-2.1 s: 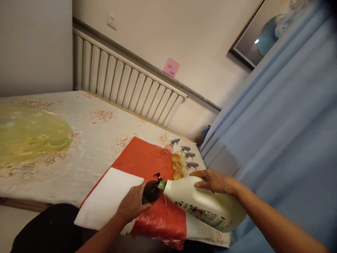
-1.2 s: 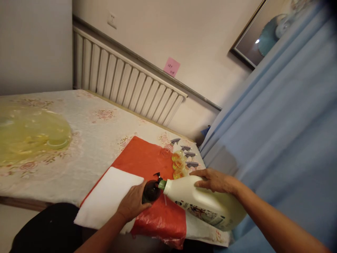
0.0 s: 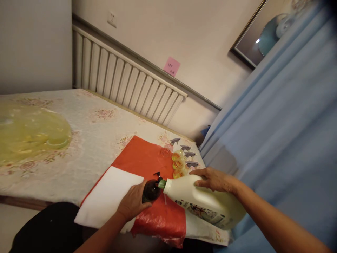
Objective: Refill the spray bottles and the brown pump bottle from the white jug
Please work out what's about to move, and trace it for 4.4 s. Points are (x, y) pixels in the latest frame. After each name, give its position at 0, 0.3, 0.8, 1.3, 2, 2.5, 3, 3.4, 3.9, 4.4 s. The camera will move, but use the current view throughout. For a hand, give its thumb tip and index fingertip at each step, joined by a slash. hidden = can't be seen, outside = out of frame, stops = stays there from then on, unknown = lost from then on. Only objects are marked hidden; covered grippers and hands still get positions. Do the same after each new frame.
white detergent jug: (203, 200) (203, 200) (203, 201) (203, 200) (202, 200) (202, 200) (202, 200) (202, 200) (203, 200) (201, 209)
right hand: (195, 184)/(188, 178) (195, 183)/(189, 179) (195, 184)/(188, 179) (195, 184)/(188, 178) (195, 183)/(188, 179) (196, 184)/(188, 178) (195, 183)/(187, 178) (195, 184)/(187, 178) (196, 183)/(187, 178) (197, 192)/(190, 184)

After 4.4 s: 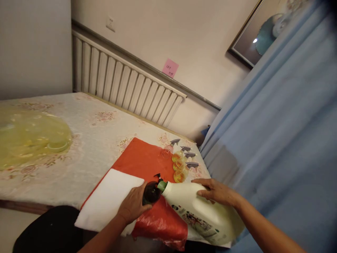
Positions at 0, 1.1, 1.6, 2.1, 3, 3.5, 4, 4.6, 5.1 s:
white detergent jug: (201, 211) (160, 146) (145, 141) stops
black pump head with tube: (160, 178) (160, 178) (160, 178) (160, 178) (161, 180) (164, 178) (178, 174) (177, 171) (164, 178)
right hand: (197, 193)/(190, 186) (168, 147)/(168, 145) (152, 145)/(153, 144) (158, 151)/(159, 148) (161, 183)/(164, 181) (164, 179)/(164, 183) (178, 176)/(177, 173) (176, 173)/(176, 166) (163, 183)/(162, 175)

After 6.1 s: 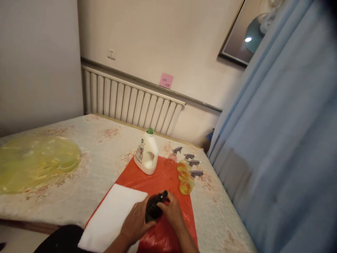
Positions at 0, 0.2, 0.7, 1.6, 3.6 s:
left hand: (151, 223)/(151, 195) (152, 222)/(152, 195) (153, 221)/(151, 196) (152, 222)/(152, 195) (134, 205)/(135, 194)
right hand: (161, 203)/(159, 193) (160, 203)/(158, 194) (161, 202)/(157, 196) (160, 203)/(157, 193) (152, 217)/(160, 194)

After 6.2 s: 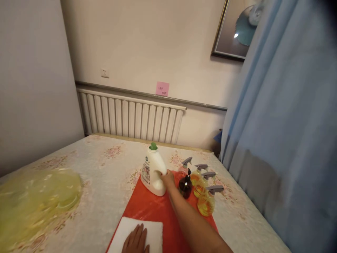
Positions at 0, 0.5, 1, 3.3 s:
white detergent jug: (153, 172) (158, 157) (151, 195) (154, 193)
right hand: (160, 171)/(162, 169) (167, 160)/(168, 158) (167, 193)/(165, 189) outside

